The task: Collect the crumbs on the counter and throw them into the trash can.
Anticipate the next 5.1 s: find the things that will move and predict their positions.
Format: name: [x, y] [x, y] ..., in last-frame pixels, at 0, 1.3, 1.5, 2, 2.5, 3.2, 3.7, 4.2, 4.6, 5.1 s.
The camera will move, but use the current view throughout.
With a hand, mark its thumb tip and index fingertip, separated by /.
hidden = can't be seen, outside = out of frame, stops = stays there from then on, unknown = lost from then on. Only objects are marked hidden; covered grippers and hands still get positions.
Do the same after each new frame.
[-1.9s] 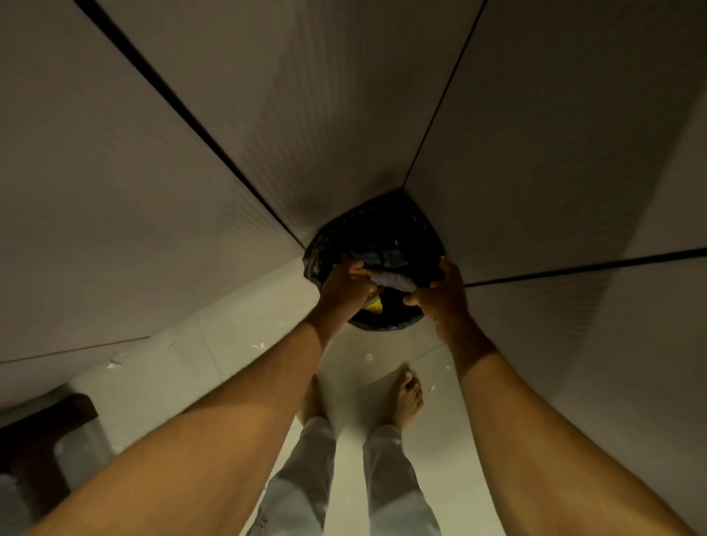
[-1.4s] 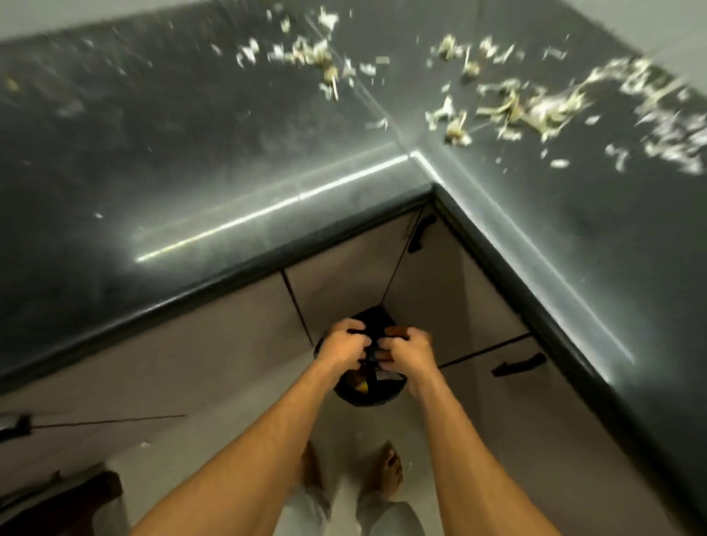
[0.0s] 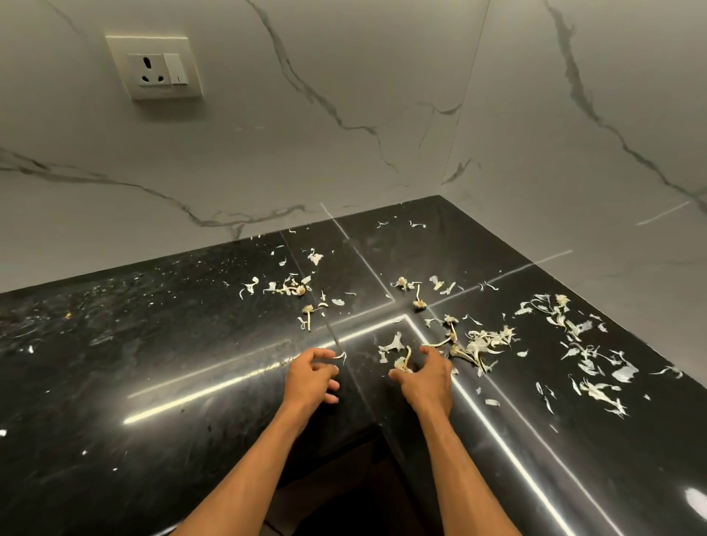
bunch of white garlic peels: [397, 354] [302, 307] [292, 301] [281, 308] [268, 308] [275, 310] [256, 307] [257, 307] [261, 305] [248, 295]
left hand: [331, 371]/[334, 360] [283, 298]/[296, 300] [285, 292]/[305, 289] [274, 292]/[292, 291] [259, 293]/[279, 292] [265, 295]/[292, 293] [245, 293]/[263, 290] [245, 292]/[264, 290] [249, 290]/[271, 286] [240, 283]/[257, 278]
right hand: [392, 370]/[422, 347] [305, 312]/[303, 308] [289, 313]/[288, 303] [350, 299]/[347, 299] [301, 323]/[309, 302] [274, 307]/[278, 301] [291, 329]/[301, 313] [311, 299]/[306, 301] [269, 301]/[262, 296] [321, 265]/[319, 259]

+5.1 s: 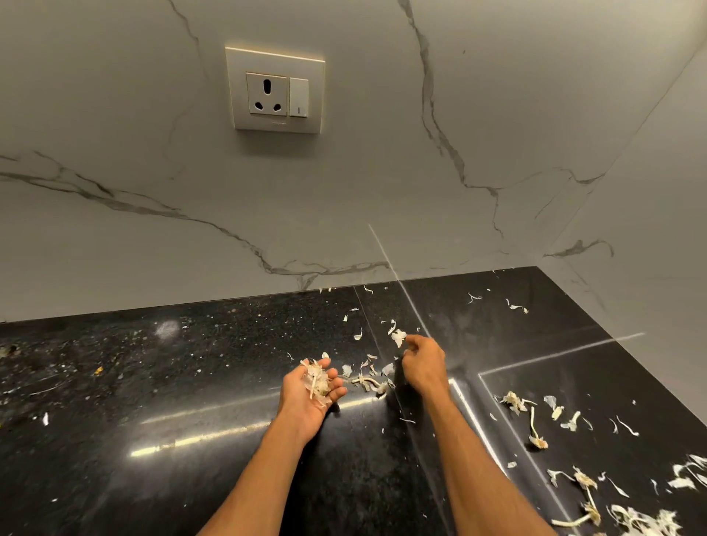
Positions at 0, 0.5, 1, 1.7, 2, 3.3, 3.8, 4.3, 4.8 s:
bunch of white garlic peels: [317, 381] [301, 372] [294, 362] [273, 377] [274, 379] [286, 384] [311, 391] [307, 390] [325, 386]
left hand: [311, 365]/[333, 363] [294, 356]/[317, 353] [287, 344]/[310, 342] [263, 359]/[286, 354] [266, 363]/[289, 358] [278, 360]/[300, 362] [313, 368]/[325, 367] [302, 368]/[323, 364] [317, 367]/[344, 361]
right hand: [412, 357]/[406, 343] [371, 350]/[361, 339] [370, 299]/[369, 282] [310, 361]/[312, 353] [360, 364]/[358, 375] [344, 374]/[343, 383] [347, 374]/[373, 342] [369, 381]/[361, 384] [325, 390]/[325, 381]

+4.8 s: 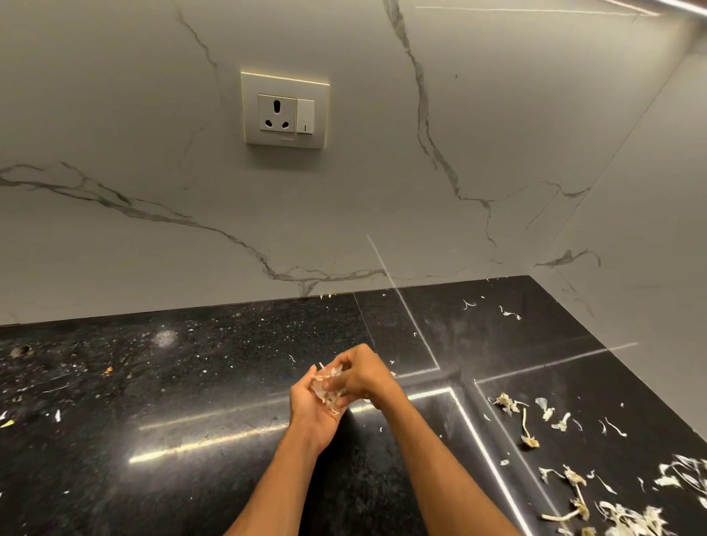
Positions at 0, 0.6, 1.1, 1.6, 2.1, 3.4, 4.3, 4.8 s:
bunch of white garlic peels: [326, 387] [315, 385] [295, 383] [290, 384] [302, 388] [314, 395] [292, 391] [314, 394]
left hand: [318, 369]/[344, 363] [307, 364]/[331, 362] [287, 362]/[310, 358] [283, 362]/[304, 359] [294, 367]/[316, 365] [309, 372]/[331, 370] [286, 368]/[309, 364] [308, 372]/[329, 368]
right hand: [326, 390]/[326, 382] [397, 366]/[388, 358] [369, 407]/[373, 381] [336, 380]/[336, 376] [367, 387]/[365, 388] [406, 423]/[406, 425] [345, 379]/[345, 366] [341, 381]/[340, 380]

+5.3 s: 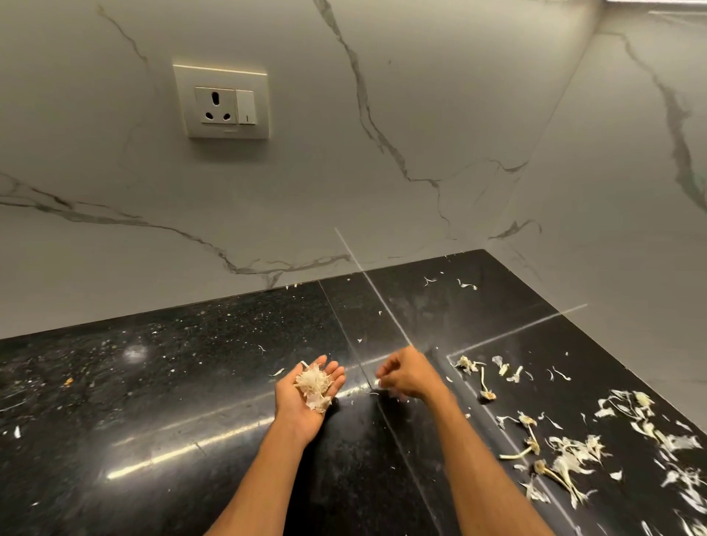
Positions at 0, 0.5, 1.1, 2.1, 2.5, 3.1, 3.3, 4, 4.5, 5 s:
bunch of white garlic peels: [313, 386] [306, 393] [337, 404] [444, 452] [473, 467] [471, 458] [480, 453] [520, 462] [486, 442] [481, 448]
left hand: [306, 364]/[329, 360] [299, 373]/[323, 369] [331, 380]/[354, 379] [438, 423]/[465, 426] [466, 439]/[493, 444] [464, 431]/[489, 435] [472, 428]/[496, 432] [510, 439]/[540, 434] [481, 421]/[507, 417] [475, 426]/[499, 422]
right hand: [384, 385]/[382, 382] [374, 394]/[374, 397] [366, 387]/[364, 383] [518, 459]/[513, 448] [531, 463]/[579, 449] [541, 457]/[533, 448] [538, 464]/[540, 454] [529, 435]/[532, 425] [527, 521]/[545, 479] [540, 480]/[522, 464]

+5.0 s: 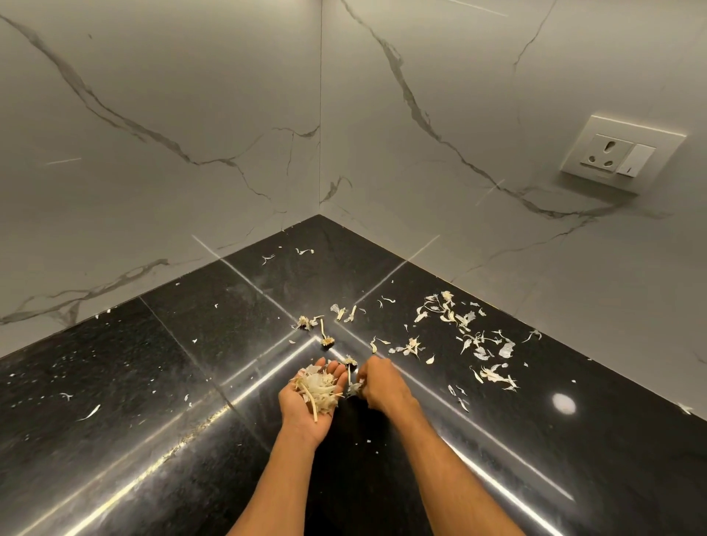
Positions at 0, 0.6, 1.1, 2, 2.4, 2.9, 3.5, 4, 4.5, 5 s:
bunch of white garlic peels: [317, 389] [341, 389] [339, 390] [297, 400] [291, 399] [290, 404] [282, 404] [271, 405] [290, 406] [285, 392]
left hand: [308, 373]/[327, 361] [332, 378]/[357, 359] [327, 380]/[354, 369] [287, 391]/[308, 373] [283, 391]/[304, 373] [280, 394]/[299, 376] [270, 392]/[292, 374] [261, 395]/[283, 376] [278, 397]/[299, 379] [274, 387]/[295, 368]
right hand: [373, 392]/[359, 386] [363, 384]/[351, 370] [410, 437]/[414, 417] [331, 396]/[342, 396] [346, 388]/[340, 391] [313, 395]/[313, 393] [328, 415]/[325, 393] [322, 408]/[317, 412] [297, 385]/[297, 385] [341, 376]/[352, 358]

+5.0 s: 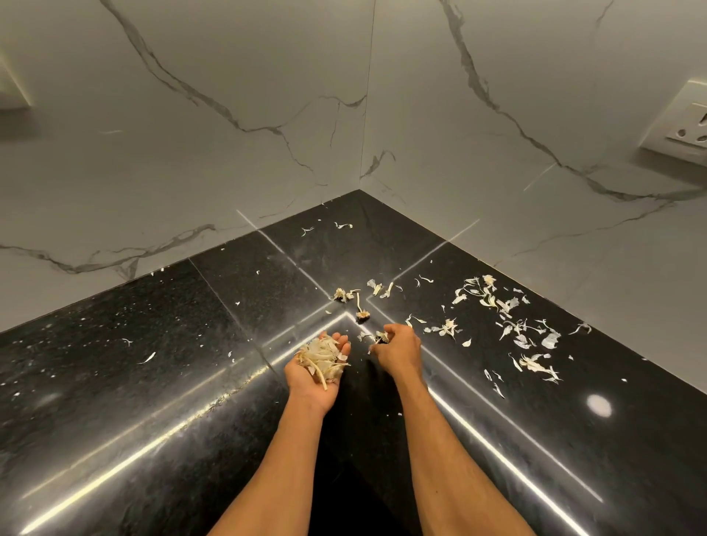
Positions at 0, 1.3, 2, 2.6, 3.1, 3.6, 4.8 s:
bunch of white garlic peels: [320, 358] [301, 358] [324, 340] [319, 325] [318, 326] [320, 331] [335, 338]
left hand: [311, 352]/[332, 336] [288, 350]/[309, 333] [309, 334]/[331, 317] [307, 319]/[325, 302] [309, 319]/[326, 303] [309, 325]/[326, 310] [323, 327]/[343, 310]
right hand: [376, 349]/[387, 332] [335, 344]/[336, 342] [342, 305]/[346, 309] [343, 307]/[360, 277] [360, 294]/[366, 286] [352, 320]/[355, 300] [323, 317]/[338, 314]

